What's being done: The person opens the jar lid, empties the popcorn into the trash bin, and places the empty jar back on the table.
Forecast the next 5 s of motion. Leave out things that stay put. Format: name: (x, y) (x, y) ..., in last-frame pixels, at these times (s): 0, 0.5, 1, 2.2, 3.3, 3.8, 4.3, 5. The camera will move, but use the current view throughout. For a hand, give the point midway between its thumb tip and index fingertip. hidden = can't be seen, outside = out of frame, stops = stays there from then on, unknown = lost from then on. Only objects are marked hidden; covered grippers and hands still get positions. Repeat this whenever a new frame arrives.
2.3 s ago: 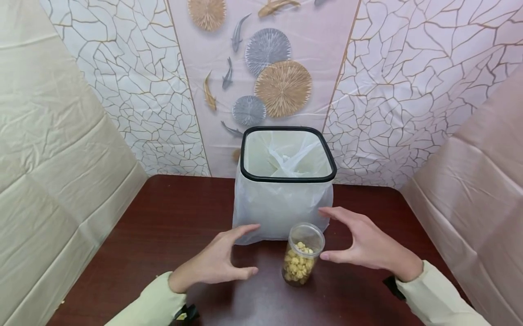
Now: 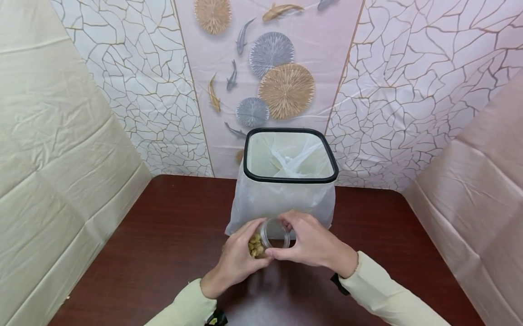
left hand: (275, 237) (275, 237) (275, 239) (284, 244) (281, 249) (277, 243) stops
right hand: (277, 237) (277, 237) (276, 239) (279, 240) (276, 245) (279, 233) (278, 239) (286, 244)

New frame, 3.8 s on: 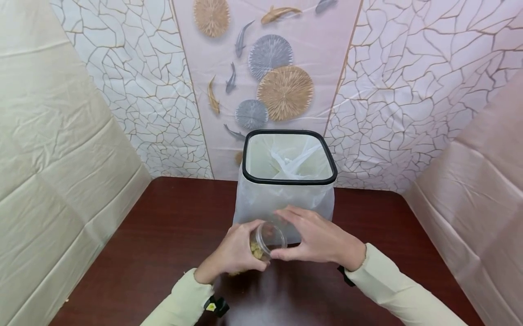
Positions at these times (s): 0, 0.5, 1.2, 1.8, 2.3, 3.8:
clear round jar lid: (272, 239) (274, 241) (276, 243) (277, 245) (277, 246) (295, 234)
right hand: (278, 235) (276, 241) (285, 246) (280, 237) (281, 247) (299, 234)

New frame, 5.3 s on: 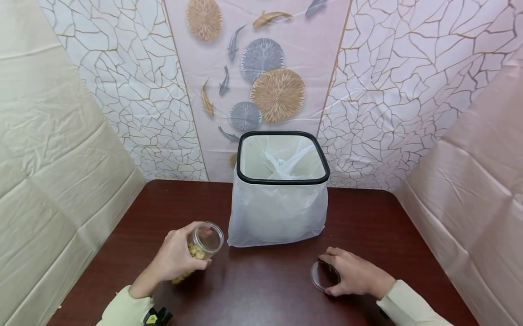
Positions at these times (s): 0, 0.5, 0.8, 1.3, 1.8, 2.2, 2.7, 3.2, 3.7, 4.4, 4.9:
clear plastic jar: (196, 250) (191, 208) (199, 173) (205, 149) (213, 141) (217, 136) (220, 131) (224, 130) (224, 128) (224, 129) (222, 138)
yellow popcorn: (195, 253) (189, 210) (196, 176) (172, 145) (188, 133) (199, 132) (252, 160) (265, 167) hidden hidden hidden
left hand: (217, 242) (210, 207) (217, 173) (237, 151) (243, 146) (249, 133) (255, 133) (263, 132) (265, 133) (263, 133) (246, 137)
right hand: (326, 271) (340, 197) (329, 165) (312, 167) (312, 167) unknown

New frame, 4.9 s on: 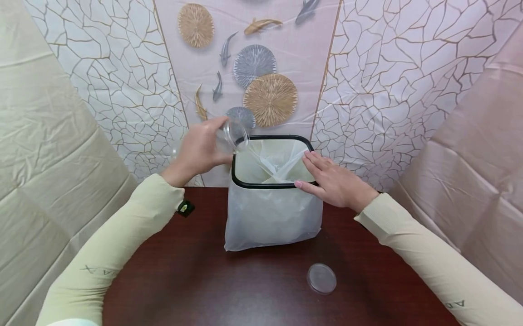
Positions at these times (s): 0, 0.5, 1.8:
clear plastic jar: (216, 142) (202, 169) (203, 220)
left hand: (239, 141) (220, 157) (213, 205)

